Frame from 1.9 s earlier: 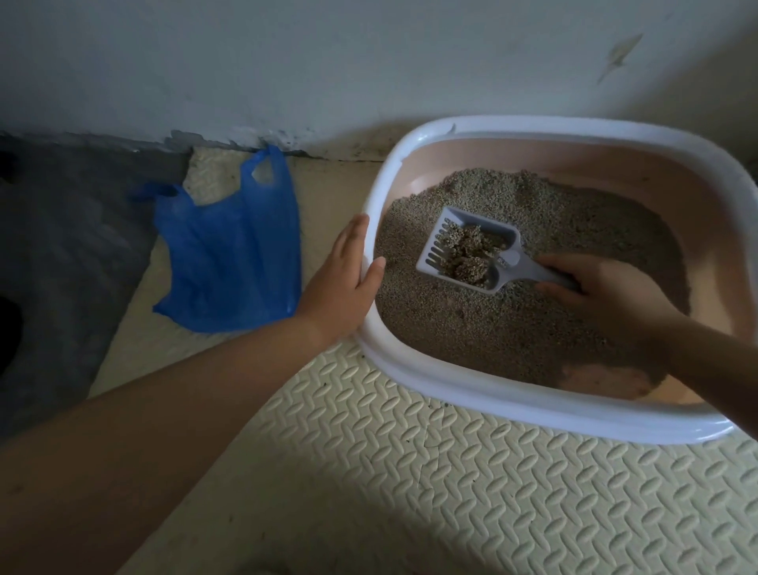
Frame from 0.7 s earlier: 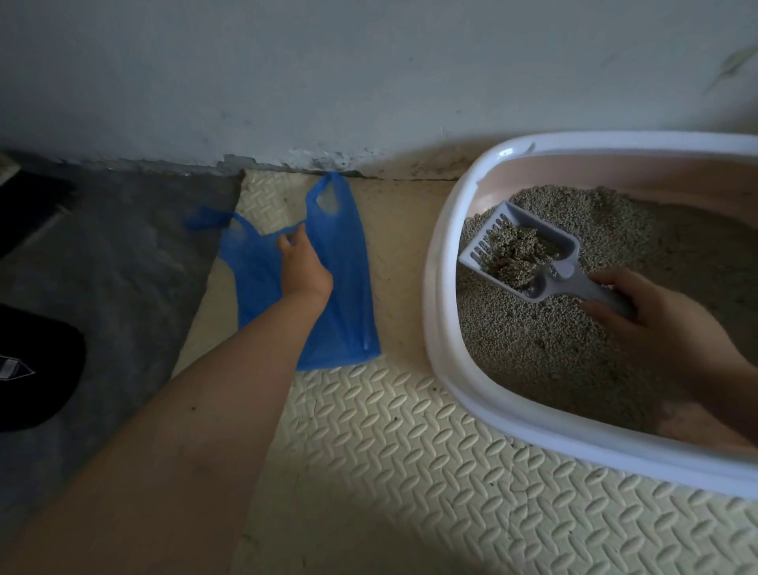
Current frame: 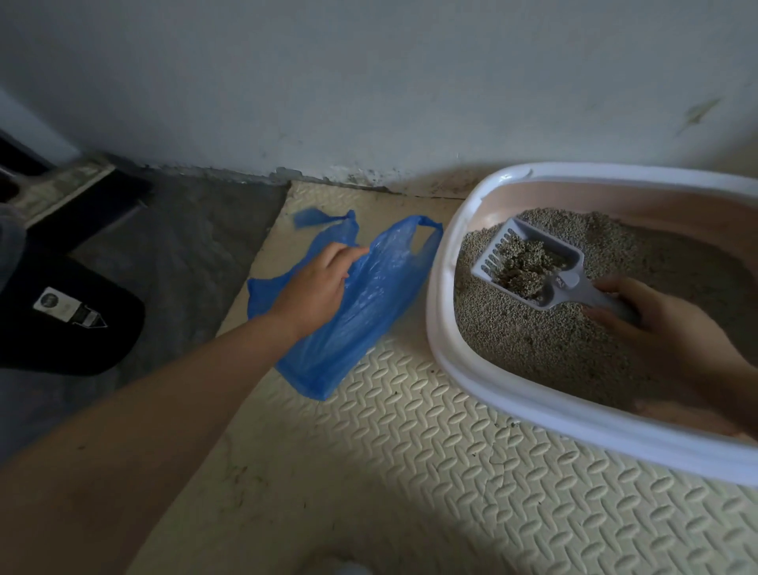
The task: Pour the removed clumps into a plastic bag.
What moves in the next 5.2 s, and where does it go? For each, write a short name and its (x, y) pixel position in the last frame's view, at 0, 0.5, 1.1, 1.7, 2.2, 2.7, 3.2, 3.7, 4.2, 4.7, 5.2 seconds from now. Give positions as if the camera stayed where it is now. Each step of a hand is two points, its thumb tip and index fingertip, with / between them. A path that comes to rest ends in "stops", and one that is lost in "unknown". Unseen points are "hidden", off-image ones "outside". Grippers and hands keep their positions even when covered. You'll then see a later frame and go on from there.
gray slotted litter scoop: (565, 281) (552, 300) (557, 292) (560, 285) (568, 266) (594, 255) (537, 249) (564, 223) (563, 249) (516, 253) (424, 270)
blue plastic bag: (346, 306) (346, 339) (352, 341) (337, 322) (330, 281) (389, 264) (412, 216) (502, 280) (556, 314) (539, 297) (423, 306)
bunch of litter clumps: (525, 266) (512, 286) (519, 280) (521, 271) (525, 252) (544, 244) (491, 243) (511, 223) (536, 264) (499, 256) hidden
left hand: (338, 276)/(365, 248) (335, 320)/(367, 287) (358, 297)/(348, 302) (331, 271)/(317, 280) (304, 241)/(292, 258) (363, 249)/(362, 221) (347, 197)/(366, 153) (430, 234)/(454, 180) (470, 268)/(492, 211) (446, 272)/(464, 210) (375, 309)/(386, 249)
right hand: (590, 313)/(591, 296) (583, 331)/(582, 309) (586, 325)/(585, 306) (588, 315)/(588, 295) (598, 301)/(599, 278) (629, 289)/(628, 258) (584, 274)/(573, 250) (612, 242)/(600, 230) (596, 224)/(619, 236) (565, 227)/(573, 244) (474, 241)/(482, 251)

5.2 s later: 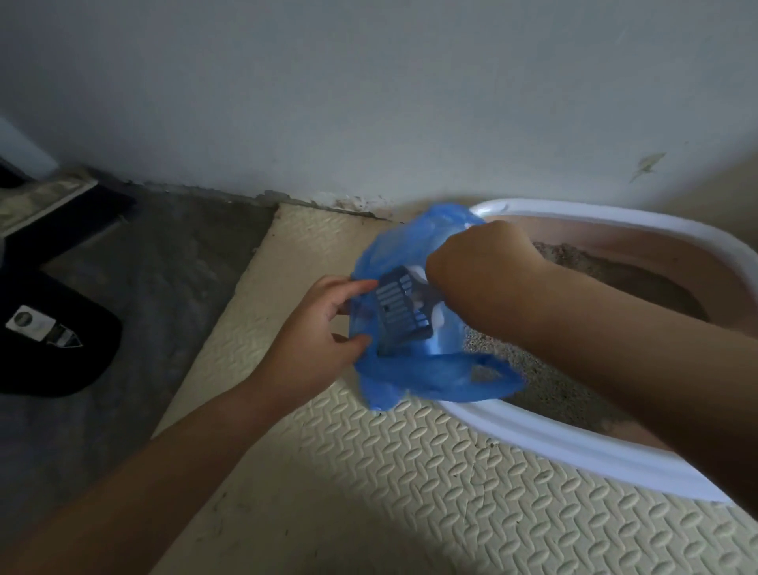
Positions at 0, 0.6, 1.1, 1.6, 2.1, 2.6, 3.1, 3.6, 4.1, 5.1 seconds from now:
gray slotted litter scoop: (413, 301) (394, 313) (414, 311) (400, 305) (595, 291) (640, 308) (552, 273) (514, 263) (507, 264) (565, 278)
blue plastic bag: (415, 338) (394, 353) (402, 353) (399, 344) (427, 325) (450, 324) (447, 316) (442, 314) (436, 314) (435, 314)
left hand: (366, 336)/(379, 281) (346, 350)/(348, 298) (352, 350)/(355, 296) (356, 352)/(360, 300) (398, 347)/(404, 295) (444, 343)/(459, 295) (443, 335)/(450, 287) (429, 335)/(438, 285) (417, 337)/(427, 288) (416, 337)/(422, 286)
right hand: (459, 275)/(467, 287) (423, 292)/(421, 290) (458, 314)/(436, 301) (470, 320)/(419, 309) (675, 310)/(633, 278) (689, 328)/(680, 313) (565, 271)/(572, 300) (524, 286)/(520, 293) (512, 291)/(508, 292) (572, 272)/(587, 284)

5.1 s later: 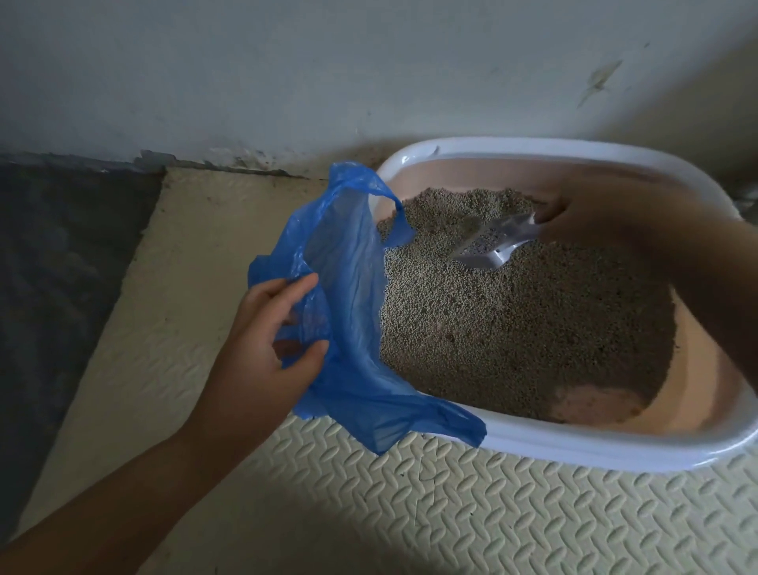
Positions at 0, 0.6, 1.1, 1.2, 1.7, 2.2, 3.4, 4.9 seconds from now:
gray slotted litter scoop: (507, 236) (441, 230) (450, 228) (469, 227) (557, 244) (557, 277) (552, 317) (480, 285)
blue plastic bag: (343, 311) (332, 312) (329, 310) (326, 310) (317, 310) (329, 338) (297, 315) (303, 320)
left hand: (324, 343)/(319, 277) (308, 349)/(301, 286) (303, 348)/(298, 286) (300, 349)/(292, 287) (269, 331)/(258, 269) (376, 242)/(383, 226) (310, 203)/(313, 200) (292, 194)/(312, 191)
right hand: (514, 230)/(532, 240) (453, 262)/(451, 258) (473, 273)/(473, 236) (496, 276)/(495, 236) (611, 302)/(595, 244) (613, 331)/(598, 275) (602, 322)/(563, 307) (536, 305)/(522, 279)

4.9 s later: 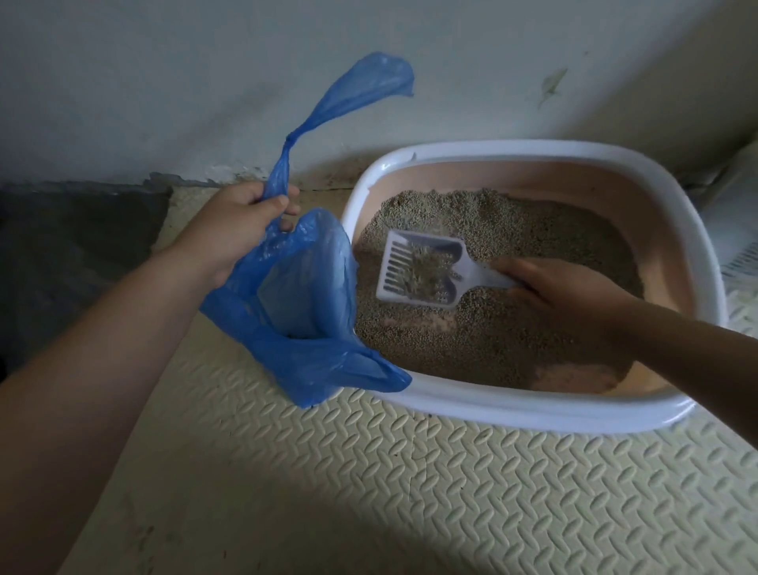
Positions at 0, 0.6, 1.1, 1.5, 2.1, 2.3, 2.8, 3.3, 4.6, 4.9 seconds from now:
gray slotted litter scoop: (456, 273) (489, 266) (485, 233) (442, 244) (313, 273) (305, 271) (315, 278) (370, 257) (636, 322) (579, 329)
blue plastic bag: (296, 308) (297, 310) (296, 307) (295, 310) (282, 312) (283, 314) (285, 314) (286, 317) (326, 321) (316, 317)
left hand: (282, 197)/(299, 194) (286, 190)/(299, 202) (281, 165)/(305, 180) (279, 151)/(306, 163) (256, 155)/(287, 165) (252, 154)/(283, 164) (257, 153)/(286, 165) (261, 159)/(291, 167) (380, 269)/(387, 252) (346, 234)/(351, 234)
right hand: (506, 287)/(494, 265) (552, 289)/(527, 255) (557, 246)/(520, 203) (506, 251)/(471, 213) (368, 260)/(328, 265) (417, 276)/(344, 266) (429, 264)/(356, 260) (432, 290)/(407, 238) (654, 317)/(667, 315) (622, 330)/(613, 317)

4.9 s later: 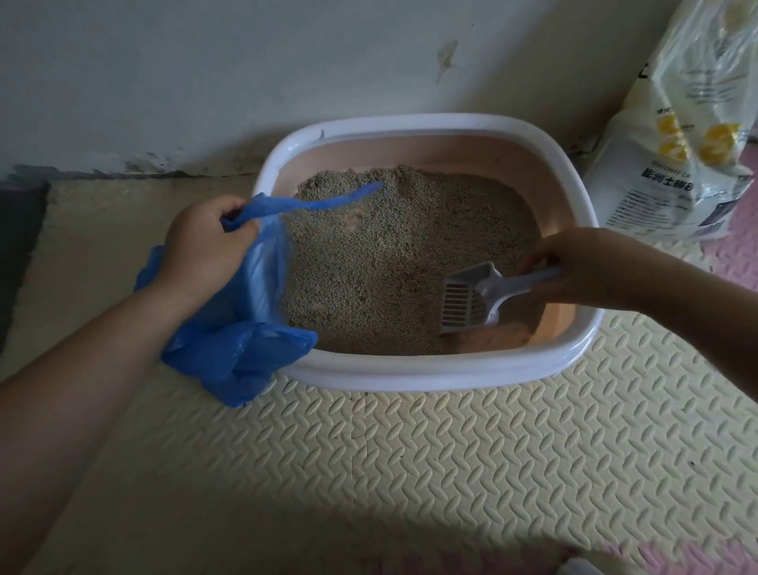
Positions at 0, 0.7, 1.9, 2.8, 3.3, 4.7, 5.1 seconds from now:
gray slotted litter scoop: (489, 292) (419, 273) (401, 220) (415, 225) (332, 231) (221, 286) (236, 291)
blue plastic bag: (231, 311) (214, 312) (216, 316) (213, 314) (198, 308) (198, 319) (196, 317)
bunch of litter clumps: hidden hidden (220, 348) (218, 348) (198, 345) hidden hidden
left hand: (254, 218)/(260, 218) (214, 211)/(216, 224) (208, 212)/(213, 224) (201, 207)/(214, 218) (182, 191)/(191, 205) (168, 185)/(187, 195) (173, 186)/(189, 196)
right hand: (524, 288)/(516, 278) (458, 282)/(453, 277) (448, 253)/(446, 237) (471, 255)/(459, 228) (409, 237)/(384, 218) (323, 260)/(266, 264) (338, 246)/(279, 261)

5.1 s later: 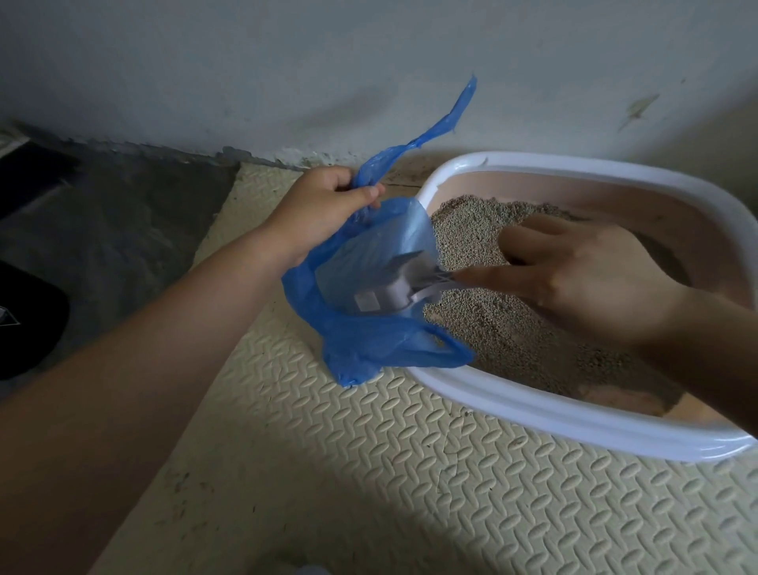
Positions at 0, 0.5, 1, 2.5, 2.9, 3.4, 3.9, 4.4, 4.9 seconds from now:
gray slotted litter scoop: (412, 283) (513, 294) (529, 241) (508, 238) (518, 226) (489, 229) (478, 233) (532, 243) (582, 248)
blue plastic bag: (355, 296) (367, 290) (367, 287) (358, 284) (357, 283) (360, 281) (356, 281) (365, 290) (365, 299)
bunch of litter clumps: hidden hidden hidden (361, 309) (361, 310) (364, 306) (364, 308) (366, 315) (364, 328)
left hand: (375, 185)/(381, 195) (372, 194)/(381, 198) (375, 211)/(384, 216) (365, 209)/(377, 205) (362, 206)/(375, 206) (368, 209)/(381, 208) (364, 210)/(377, 209) (377, 209)/(392, 208) (379, 218)/(391, 226)
right hand: (515, 265)/(459, 266) (577, 310)/(555, 287) (560, 252)/(561, 272) (553, 251)/(542, 246) (557, 223)/(554, 225) (521, 245)/(515, 231) (516, 250)/(507, 235) (580, 265)/(571, 240) (643, 283)/(628, 257)

